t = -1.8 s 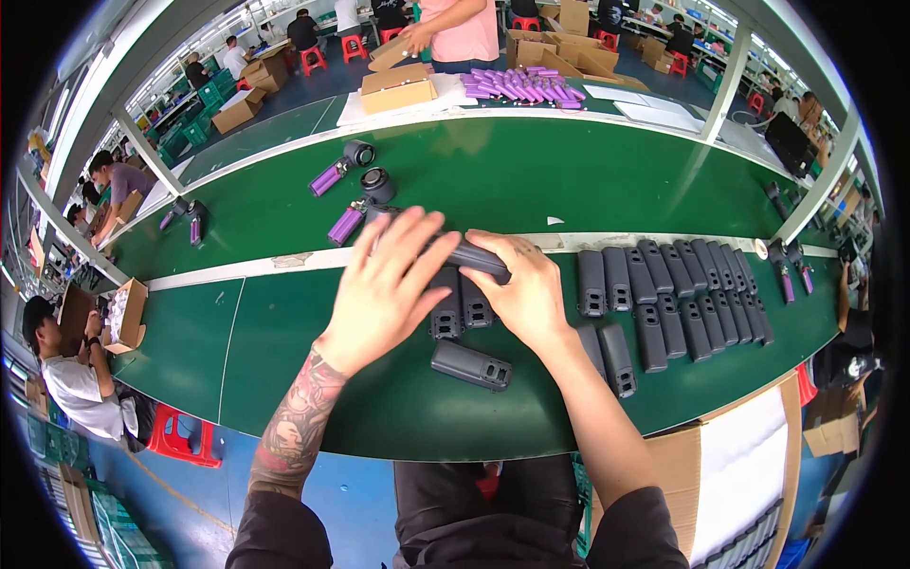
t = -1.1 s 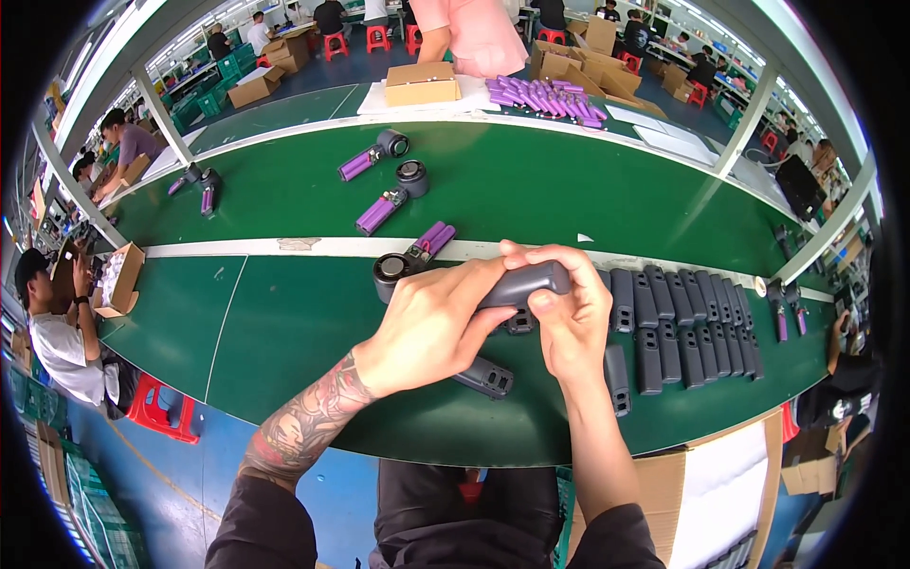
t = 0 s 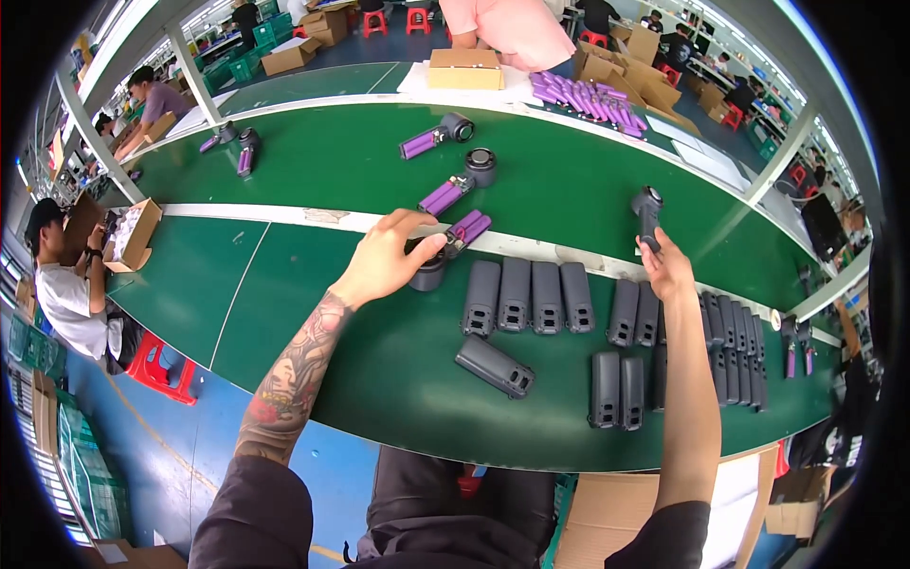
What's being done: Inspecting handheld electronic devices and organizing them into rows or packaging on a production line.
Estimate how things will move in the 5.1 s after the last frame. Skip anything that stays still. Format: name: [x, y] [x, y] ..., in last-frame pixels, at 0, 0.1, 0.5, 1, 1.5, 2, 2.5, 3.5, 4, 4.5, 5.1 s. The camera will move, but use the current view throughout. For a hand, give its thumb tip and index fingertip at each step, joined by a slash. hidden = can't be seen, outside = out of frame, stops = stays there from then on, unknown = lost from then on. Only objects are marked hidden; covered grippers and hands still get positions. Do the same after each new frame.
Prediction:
grey handheld fan: [648, 216] [650, 213] [717, 240] stops
handheld fan with purple batteries: [448, 245] [446, 246] [441, 238] [403, 220] [443, 250] [435, 246] [461, 243] [612, 247] [665, 221] stops
handheld fan with purple batteries: [461, 182] [461, 182] [461, 182] [461, 182] [461, 182] [461, 182] [461, 182] [551, 199] [525, 180] [391, 214] [450, 228]
grey plastic handle cover: [495, 367] [495, 367] [487, 363] [513, 286] [518, 257] [444, 273] [472, 276] [623, 269] [662, 232] stops
grey plastic handle cover: [481, 297] [481, 297] [481, 297] [481, 297] [481, 297] [481, 297] [481, 297] [481, 297] [481, 297] [428, 301] [465, 254]
left hand: [436, 241]/[432, 224] [434, 255]/[430, 235] [431, 273]/[429, 232] [374, 182]/[397, 177] [438, 229]/[450, 215] [445, 248]/[439, 202] [461, 274]/[463, 212] [531, 209]/[511, 193] [522, 209]/[519, 199] [382, 206]/[399, 206] [438, 232]/[462, 221]
right hand: [652, 232]/[645, 230] [652, 234]/[648, 229] [505, 376]/[505, 332] [506, 312]/[508, 271] [518, 268]/[521, 245] [478, 308]/[462, 252] [465, 301]/[478, 248] [621, 253]/[597, 248] [562, 276]/[552, 248] [442, 303]/[435, 282] [464, 266]/[474, 230]

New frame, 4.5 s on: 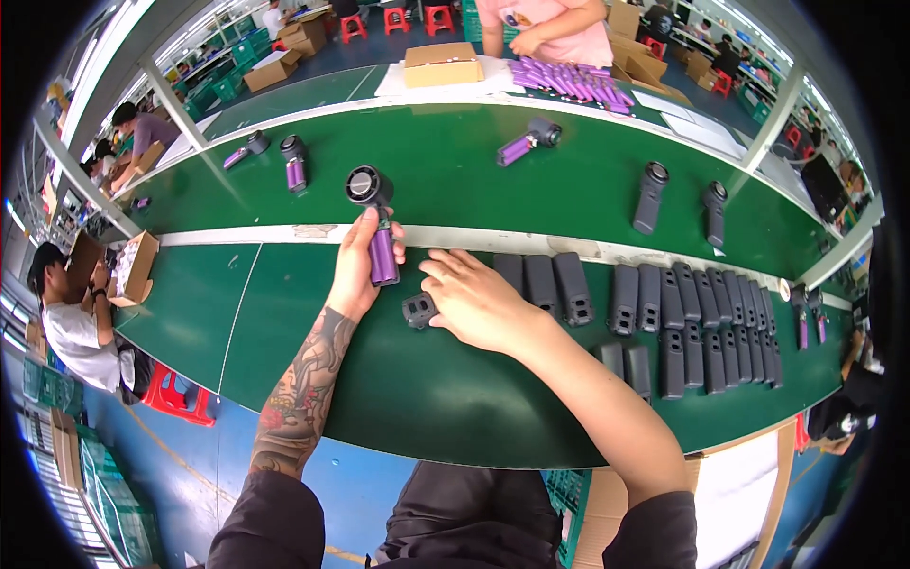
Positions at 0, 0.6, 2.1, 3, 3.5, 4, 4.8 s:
handheld fan with purple batteries: [377, 225] [439, 233] [456, 236] [484, 168] stops
handheld fan with purple batteries: [529, 141] [529, 141] [529, 141] [606, 154] [572, 133] [379, 233] [398, 231]
grey plastic handle cover: [424, 307] [455, 256] [471, 257] [492, 182] stops
grey plastic handle cover: [509, 275] [509, 275] [509, 275] [509, 275] [509, 275] [494, 294] [465, 278]
left hand: [371, 216]/[388, 213] [427, 236]/[451, 222] [412, 234]/[436, 241] [447, 262]/[462, 264] [441, 241]/[456, 239] [391, 218]/[413, 216] [402, 220]/[415, 227]
right hand: [440, 307]/[430, 287] [457, 268]/[463, 231] [473, 255]/[458, 249] [581, 155]/[614, 164] [594, 169]/[594, 142] [486, 269]/[469, 228] [465, 303]/[465, 254]

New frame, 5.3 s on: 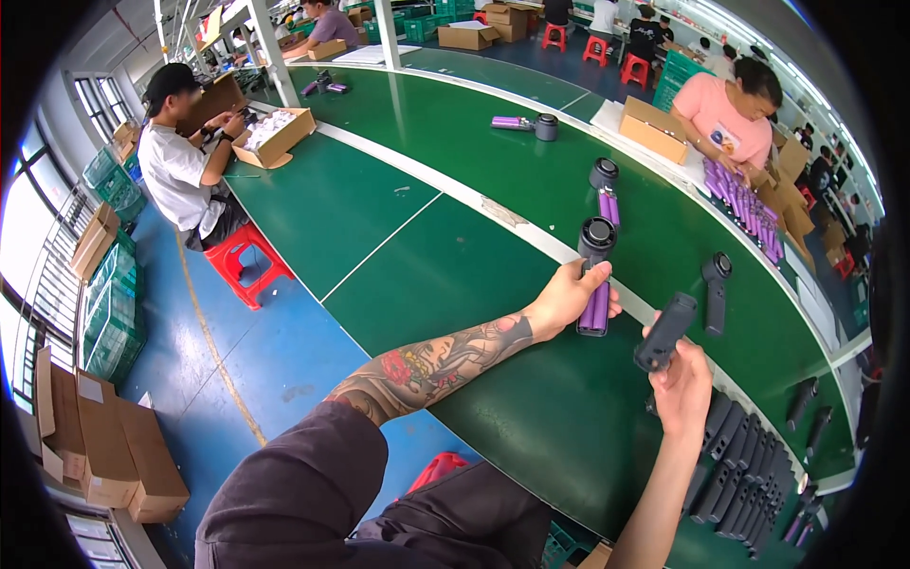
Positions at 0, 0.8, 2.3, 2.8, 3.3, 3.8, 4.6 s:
handheld fan with purple batteries: [596, 275] [644, 307] [713, 339] [746, 326] [769, 336] stops
handheld fan with purple batteries: [606, 191] [606, 191] [606, 191] [632, 208] [609, 221] [578, 266] [621, 294]
grey plastic handle cover: [665, 331] [641, 331] [705, 358] [742, 335] [767, 348] stops
grey plastic handle cover: [669, 376] [669, 376] [669, 376] [669, 376] [634, 352] [672, 342] [647, 332]
left hand: [605, 267]/[606, 278] [615, 294]/[635, 299] [620, 293]/[620, 272] [660, 252]/[632, 216] [643, 260]/[648, 262] [605, 269]/[616, 274] [624, 298]/[642, 294]
right hand: [676, 348]/[665, 316] [626, 340]/[645, 313] [673, 342]/[661, 319] [689, 339]/[686, 325] [615, 347]/[633, 327] [677, 337]/[673, 322] [628, 346]/[653, 315]

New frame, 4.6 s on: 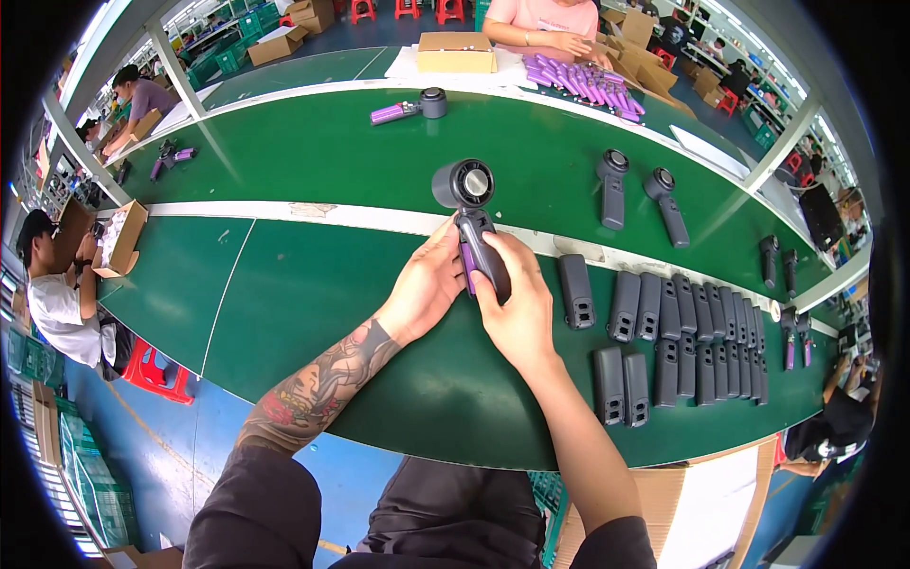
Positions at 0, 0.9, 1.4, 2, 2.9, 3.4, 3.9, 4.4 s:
handheld fan with purple batteries: [471, 226] [474, 231] [475, 234] [527, 246] [568, 188] [624, 167] stops
handheld fan with purple batteries: [409, 108] [409, 108] [409, 108] [409, 108] [409, 108] [509, 113] [554, 128] [459, 182]
grey plastic handle cover: [485, 256] [484, 258] [484, 261] [528, 274] [567, 202] [623, 180] stops
grey plastic handle cover: [576, 290] [576, 290] [576, 290] [576, 290] [530, 278] [505, 271] [521, 253] [517, 247]
left hand: [454, 232]/[477, 218] [485, 267]/[485, 232] [484, 267]/[488, 253] [469, 242]/[486, 243] [456, 176]/[444, 155] [461, 131]/[445, 111] [504, 149]/[503, 157] [419, 190]/[426, 186]
right hand: [482, 278]/[491, 235] [480, 288]/[495, 223] [477, 288]/[488, 234] [529, 251]/[504, 248] [536, 250]/[535, 228] [498, 282]/[523, 241] [527, 253]/[541, 228] [528, 253]/[516, 232]

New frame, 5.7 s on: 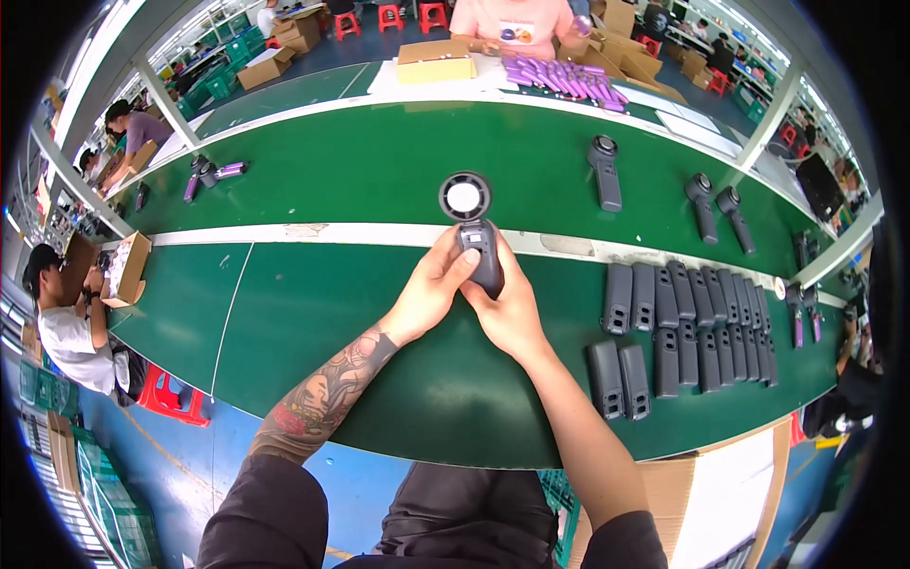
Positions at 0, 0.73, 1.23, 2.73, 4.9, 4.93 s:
handheld fan with purple batteries: [473, 233] [474, 231] [520, 208] [697, 201] stops
grey plastic handle cover: [481, 257] [486, 252] [517, 223] [700, 215] stops
grey plastic handle cover: [606, 378] [606, 378] [606, 378] [571, 269] stops
grey plastic handle cover: [634, 381] [634, 381] [634, 381] [598, 278] stops
left hand: [476, 257]/[480, 228] [461, 239]/[472, 231] [445, 234]/[465, 240] [445, 243]/[461, 250] [439, 230]/[450, 239] [438, 230]/[449, 239]
right hand: [472, 290]/[483, 232] [481, 270]/[492, 233] [518, 244]/[508, 249] [541, 323]/[563, 272] [733, 568]/[748, 553] outside/[746, 554]

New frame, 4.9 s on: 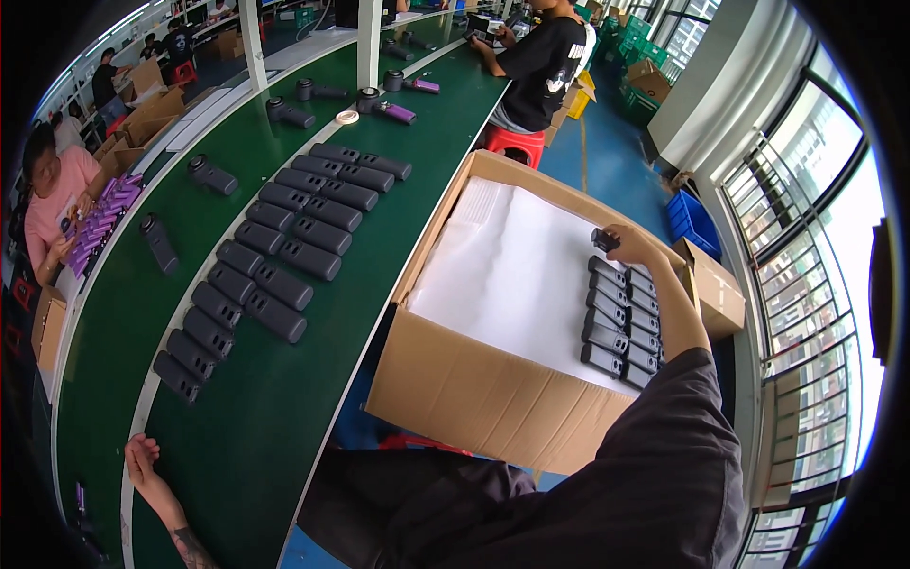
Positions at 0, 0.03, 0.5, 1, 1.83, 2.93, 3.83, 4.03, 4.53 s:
stack of grey handle covers: [606, 240] [604, 245] [598, 256] [596, 269] [589, 289] [153, 443] [147, 411] [138, 386] [145, 396]
left hand: [135, 444]/[146, 437] [134, 444]/[145, 438] [136, 442]/[147, 434] [137, 440]/[147, 432] [137, 439]/[146, 431] [147, 470]/[137, 450] [185, 471]/[150, 445] [189, 465]/[157, 438] [189, 473]/[167, 446]
right hand: [610, 260]/[603, 239] [609, 263]/[602, 242] [602, 274]/[598, 249] [600, 289]/[599, 265] [595, 308]/[593, 277] [155, 455]/[152, 427] [146, 422]/[145, 380] [147, 408]/[146, 365] [148, 410]/[147, 367]

